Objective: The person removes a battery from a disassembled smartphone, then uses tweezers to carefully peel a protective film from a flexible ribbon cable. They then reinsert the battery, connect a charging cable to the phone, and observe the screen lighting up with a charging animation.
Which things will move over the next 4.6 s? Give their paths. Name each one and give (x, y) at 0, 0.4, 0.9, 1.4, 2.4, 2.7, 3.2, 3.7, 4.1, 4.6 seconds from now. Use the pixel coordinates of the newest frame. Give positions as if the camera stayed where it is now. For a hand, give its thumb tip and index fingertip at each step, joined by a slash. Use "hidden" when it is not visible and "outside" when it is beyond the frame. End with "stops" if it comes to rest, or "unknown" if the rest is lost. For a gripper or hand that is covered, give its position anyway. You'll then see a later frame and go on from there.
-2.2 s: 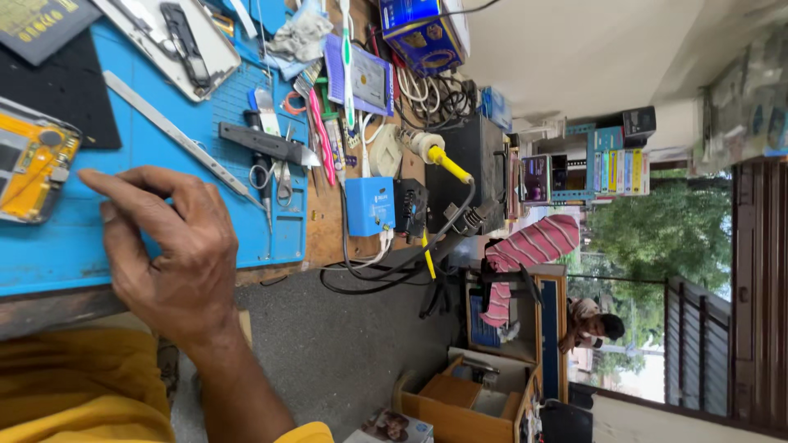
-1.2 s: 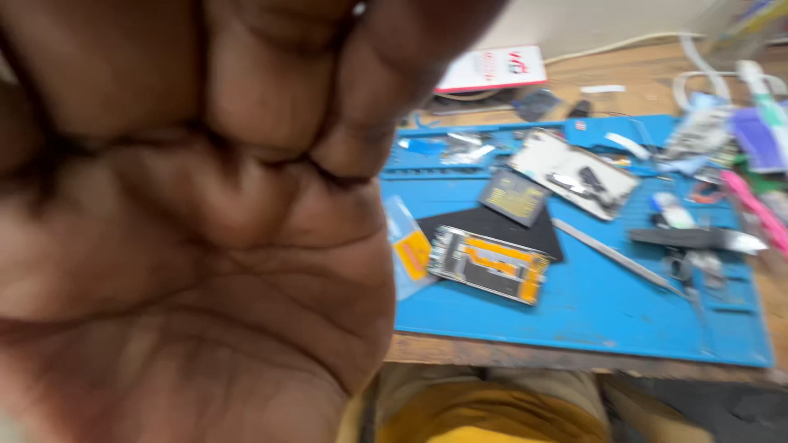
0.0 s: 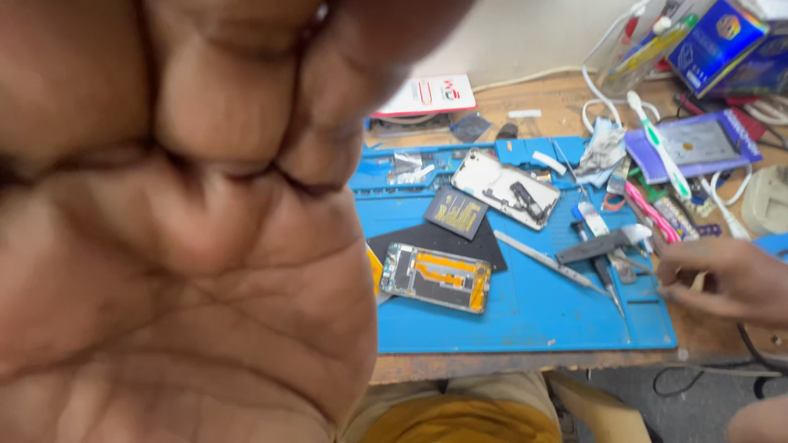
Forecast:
left hand: (184, 171)/(81, 14) (261, 267)/(168, 155) (462, 308)/(477, 273) (452, 291)/(457, 256) (449, 290)/(480, 283) (437, 292)/(469, 282) (440, 299)/(472, 288) (436, 301)/(469, 290) (440, 299)/(465, 284) (466, 294)/(472, 278)

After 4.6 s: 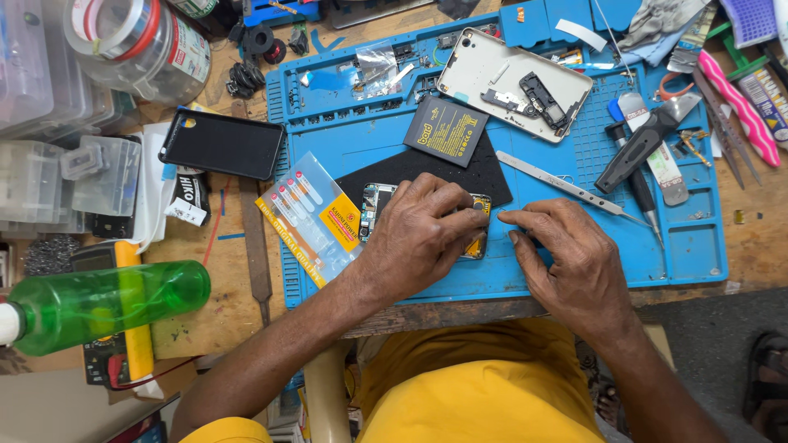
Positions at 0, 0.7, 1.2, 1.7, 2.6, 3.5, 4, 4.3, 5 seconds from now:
left hand: (476, 239)/(482, 220) (460, 236)/(465, 220) (457, 235)/(465, 221) (440, 246)/(470, 228) (454, 270)/(469, 231) stops
right hand: (515, 239)/(507, 215) (507, 240)/(499, 216) (505, 249)/(484, 226) (507, 253)/(479, 228) (518, 239)/(510, 213) stops

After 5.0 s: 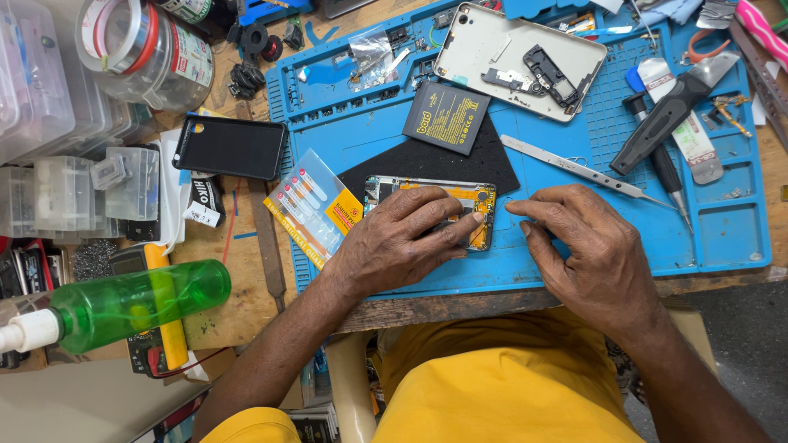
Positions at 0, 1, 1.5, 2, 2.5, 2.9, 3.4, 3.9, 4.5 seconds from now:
opened smartphone with orange ribbon cable: (431, 213) (441, 203) (445, 199) (446, 196) (447, 194) (446, 195) (452, 194) stops
left hand: (462, 259)/(476, 221) (478, 250)/(483, 208) (482, 250)/(478, 195) (481, 249)/(481, 195) (485, 245)/(483, 195) (483, 246)/(480, 184) (486, 248)/(493, 202) (488, 259)/(497, 213) (490, 253)/(507, 202)
right hand: (527, 229)/(514, 205) (528, 206)/(530, 192) (531, 206)/(533, 192) (540, 201)/(540, 181) (540, 190)/(550, 182) (532, 177)/(544, 164) (541, 203)/(531, 187) (552, 220)/(520, 201) (555, 217)/(525, 197)

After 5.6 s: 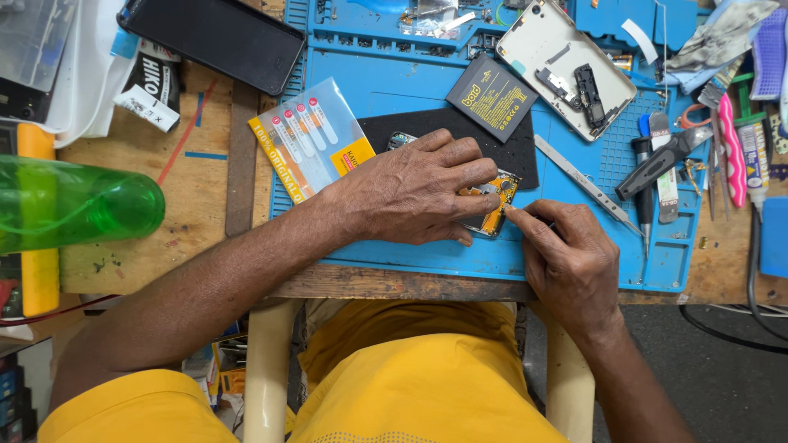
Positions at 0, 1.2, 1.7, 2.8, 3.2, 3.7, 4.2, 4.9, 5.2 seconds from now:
left hand: (464, 248)/(492, 200) (466, 239)/(506, 207) (458, 240)/(500, 212) (462, 238)/(496, 207) (459, 242)/(491, 180) (456, 237)/(494, 199) (465, 240)/(506, 182) (454, 233)/(500, 193) (455, 237)/(505, 204)

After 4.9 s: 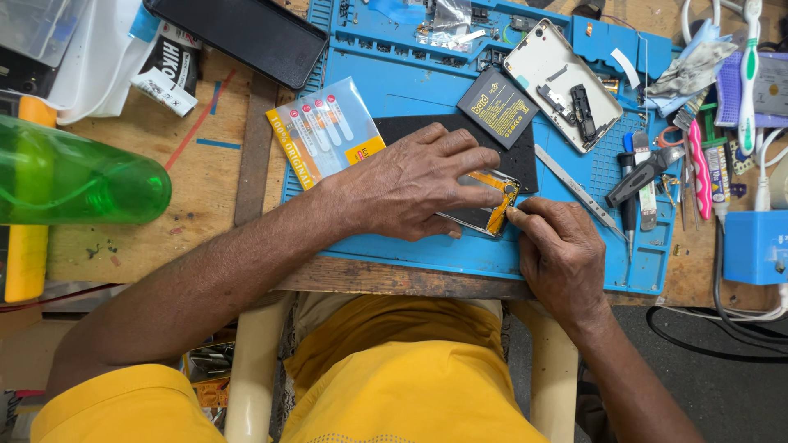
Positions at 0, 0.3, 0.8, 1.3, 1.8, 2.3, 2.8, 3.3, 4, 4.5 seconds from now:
clear plastic packet with yellow label: (326, 139) (326, 139) (326, 139) (326, 139) (326, 139) (326, 139) (339, 152) (342, 149) (324, 26) (315, 94)
left hand: (453, 236)/(500, 199) (455, 241)/(504, 210) (456, 239)/(496, 200) (457, 238)/(496, 183) (347, 145)/(348, 88) (331, 183)/(282, 81) (280, 125)/(271, 86) (292, 112)/(283, 108) (267, 88)/(266, 85) (285, 134)/(255, 66)

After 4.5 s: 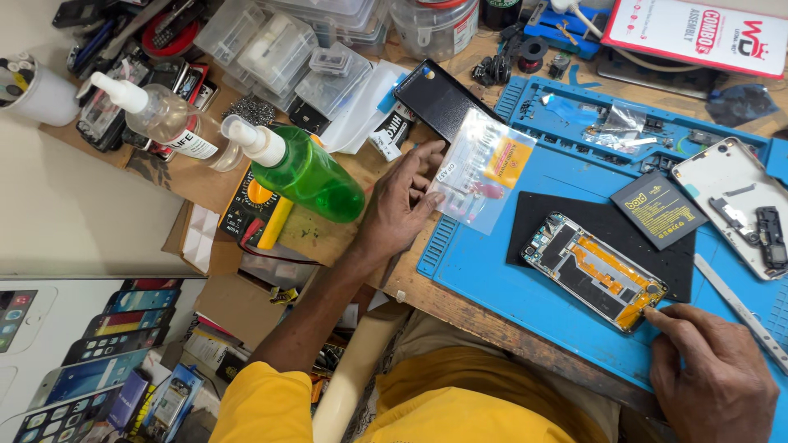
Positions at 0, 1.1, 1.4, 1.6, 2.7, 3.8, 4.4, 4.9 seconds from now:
clear plastic packet with yellow label: (481, 170) (463, 133) (469, 156) (460, 158) (471, 166) (479, 204) stops
left hand: (445, 193)/(441, 142) (447, 175)/(443, 152) (449, 172)/(453, 164) (449, 173)/(452, 163) (445, 168)/(454, 170) (599, 234)/(615, 169) (530, 277)/(538, 222) (571, 331)/(580, 272)
right hand: (667, 334)/(658, 319) (664, 333)/(655, 313) (665, 333)/(655, 317) (666, 332)/(655, 315) (659, 329)/(649, 309) (673, 330)/(667, 309) (614, 342)/(680, 282) (602, 262)/(594, 206)

